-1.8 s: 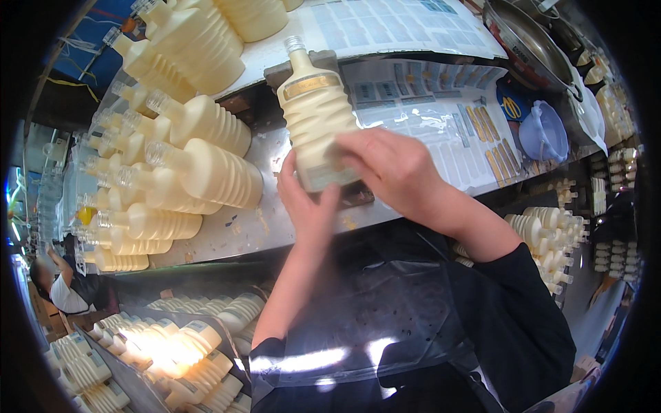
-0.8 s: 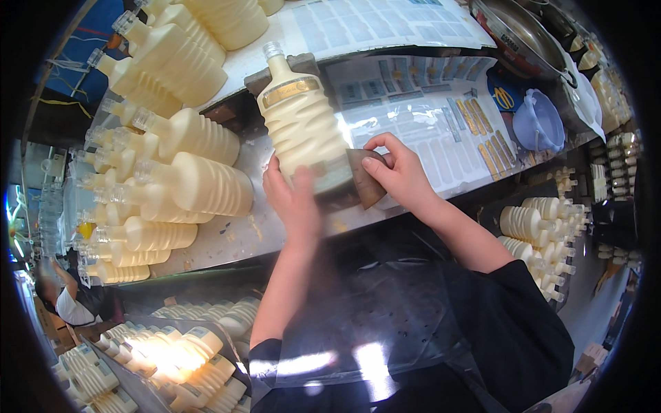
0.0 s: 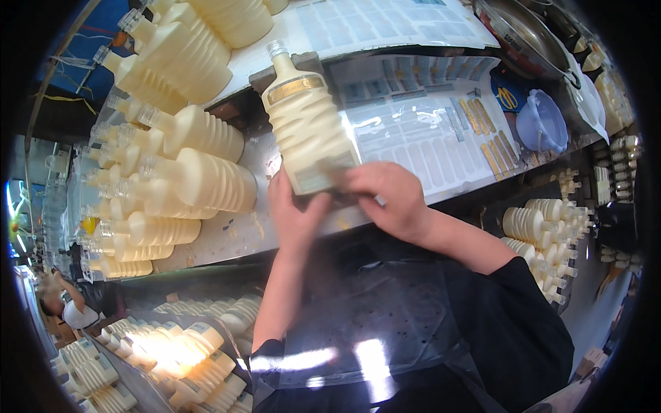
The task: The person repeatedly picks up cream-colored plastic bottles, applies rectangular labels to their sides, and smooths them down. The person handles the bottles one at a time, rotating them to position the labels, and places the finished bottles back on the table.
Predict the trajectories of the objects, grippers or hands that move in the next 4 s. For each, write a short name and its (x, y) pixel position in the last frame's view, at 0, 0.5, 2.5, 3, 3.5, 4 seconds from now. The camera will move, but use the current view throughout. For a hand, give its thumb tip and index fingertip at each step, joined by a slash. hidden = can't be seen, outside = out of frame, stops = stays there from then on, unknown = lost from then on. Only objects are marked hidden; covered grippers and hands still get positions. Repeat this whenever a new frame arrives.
flat brown scraper: (339, 181) (338, 170) (358, 178) (370, 173) (358, 178) (369, 144)
left hand: (320, 190)/(291, 157) (331, 186)/(297, 153) (304, 169)/(284, 153) (294, 171)/(286, 152) (327, 199)/(297, 169) (321, 197)/(285, 174)
right hand: (363, 189)/(354, 181) (362, 196)/(347, 185) (360, 169)/(361, 152) (374, 162)/(375, 149) (364, 167)/(365, 151) (374, 156)/(372, 141)

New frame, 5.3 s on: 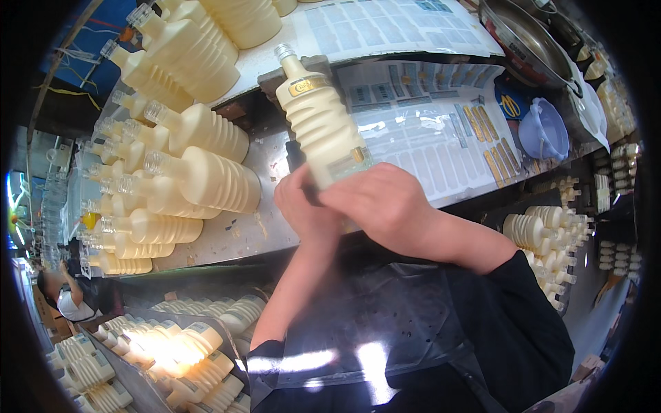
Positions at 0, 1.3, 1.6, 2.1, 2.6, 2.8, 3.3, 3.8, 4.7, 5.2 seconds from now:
flat brown scraper: hidden (353, 188) (378, 170) (311, 111) (374, 114) (396, 146) (443, 200) (453, 224) (472, 225) (448, 221)
grey-blue label strip: (459, 130) (459, 130) (459, 130) (459, 130) (459, 130) (459, 130) (459, 130) (456, 146) (477, 182) (400, 154)
left hand: (338, 187)/(306, 166) (303, 175)/(294, 155) (300, 181)/(296, 156) (328, 194)/(299, 162) (335, 183)/(304, 147) (340, 181)/(308, 146) (337, 193)/(298, 156) (415, 193)/(425, 183) (429, 176)/(432, 166) (396, 149)/(398, 133)
right hand: (348, 207)/(340, 194) (360, 173)/(364, 159) (381, 154)/(383, 145) (321, 94)/(321, 81) (373, 89)/(362, 85) (370, 110)/(354, 115) (445, 167)/(437, 157) (456, 203)/(456, 169) (468, 194)/(463, 191) (434, 159)/(403, 131)

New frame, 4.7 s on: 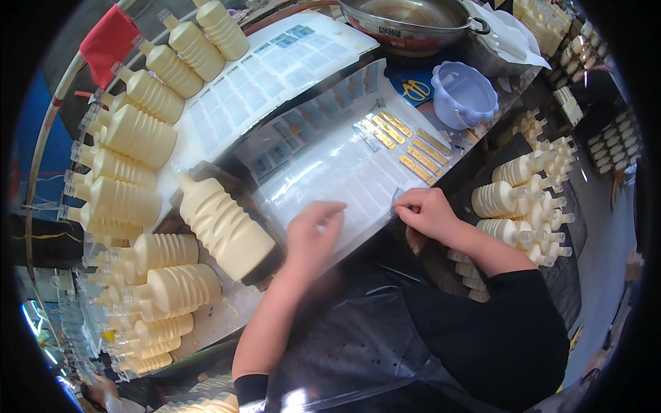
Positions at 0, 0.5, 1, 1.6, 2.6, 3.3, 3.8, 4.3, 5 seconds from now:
flat brown scraper: (415, 237) (345, 270) (276, 244) (251, 210) (257, 206) (263, 208) (262, 208) (263, 197) (264, 202)
grey-blue label strip: (397, 198) (272, 235) (210, 236) (201, 206) (207, 203) stops
left hand: (341, 218)/(341, 207) (280, 223)/(269, 213) (201, 239)/(202, 236) (186, 216)/(189, 213) (191, 210)/(194, 207) (193, 207)/(194, 204) (192, 211)/(194, 204) (189, 219)/(192, 207) (199, 218)/(197, 205)
right hand: (398, 210)/(393, 208) (304, 224)/(277, 206) (228, 230)/(231, 231) (214, 189)/(224, 188) (219, 185)/(229, 186) (218, 189)/(231, 182) (219, 183)/(226, 182) (225, 174)/(226, 181) (223, 179)/(231, 181)

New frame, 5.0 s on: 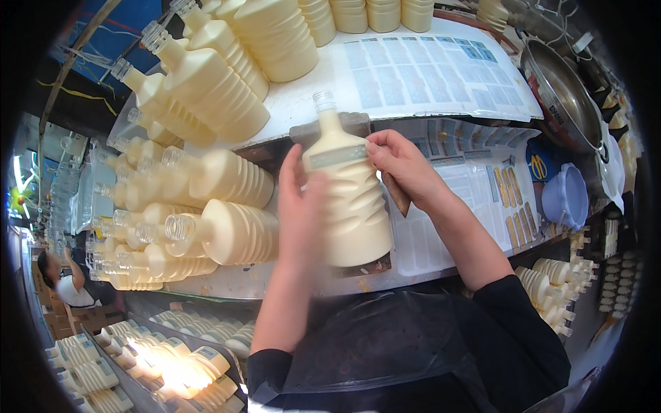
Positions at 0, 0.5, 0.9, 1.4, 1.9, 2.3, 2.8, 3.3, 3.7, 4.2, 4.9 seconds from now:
flat brown scraper: (397, 192) (393, 192) (400, 187) (405, 200) (402, 199) (390, 196) (389, 197) (406, 195) (404, 213) (397, 228) (397, 206)
left hand: (317, 170)/(310, 150) (309, 156)/(311, 148) (305, 165)/(307, 152) (356, 192)/(321, 161) (329, 178)/(302, 148) (302, 156)/(307, 148) (301, 157)/(307, 148) (339, 196)/(295, 161) (359, 209)/(304, 168) (346, 207)/(300, 170) (318, 179)/(291, 153)
right hand: (368, 143)/(365, 147) (359, 145)/(365, 145) (373, 142)/(367, 147) (382, 161)/(365, 161) (377, 151)/(372, 142) (356, 149)/(364, 145) (356, 150)/(363, 144) (385, 145)/(372, 146) (385, 166)/(368, 153) (382, 172)/(366, 150) (372, 151)/(369, 141)

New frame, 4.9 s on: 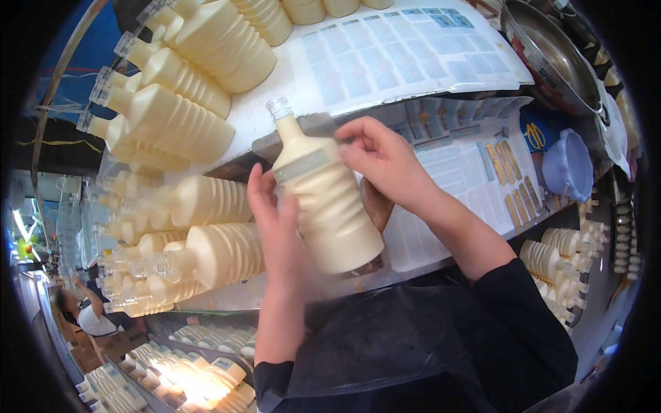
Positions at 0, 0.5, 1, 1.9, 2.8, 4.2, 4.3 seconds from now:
flat brown scraper: (377, 204) (362, 196) (371, 189) (379, 225) (384, 188) (371, 192) (371, 192)
left hand: (289, 190)/(262, 166) (276, 167)/(276, 159) (276, 166)/(275, 160) (258, 173)/(278, 158) (257, 170)/(285, 153) unknown
right hand: (340, 151)/(338, 139) (318, 153)/(333, 142) (327, 141)/(331, 141) (357, 167)/(339, 148) (348, 136)/(340, 139) (326, 145)/(329, 146) (326, 145)/(329, 146)

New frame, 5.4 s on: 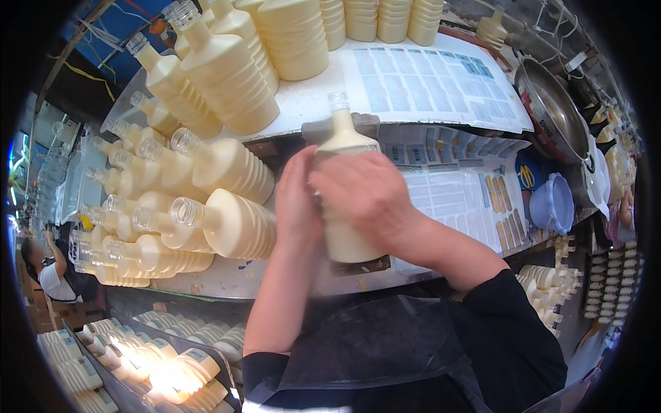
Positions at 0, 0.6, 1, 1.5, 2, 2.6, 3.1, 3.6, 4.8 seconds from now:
flat brown scraper: hidden (367, 132) (399, 168) (386, 195) (390, 130) (375, 120) (382, 119) (341, 112) (363, 121)
left hand: (292, 157)/(312, 148) (330, 150)/(323, 148) (336, 152)/(317, 144) (312, 150)/(323, 145) (331, 178)/(308, 146) (360, 204)/(307, 156) (343, 211)/(305, 172) (378, 202)/(338, 169) (335, 146)/(324, 148)
right hand: (337, 198)/(319, 179) (373, 132)/(374, 107) (387, 136)/(379, 133) (362, 149)/(353, 148) (397, 114)/(385, 110) (380, 119)/(384, 96) (385, 122)/(389, 97) (352, 117)/(352, 90) (369, 121)/(372, 94)

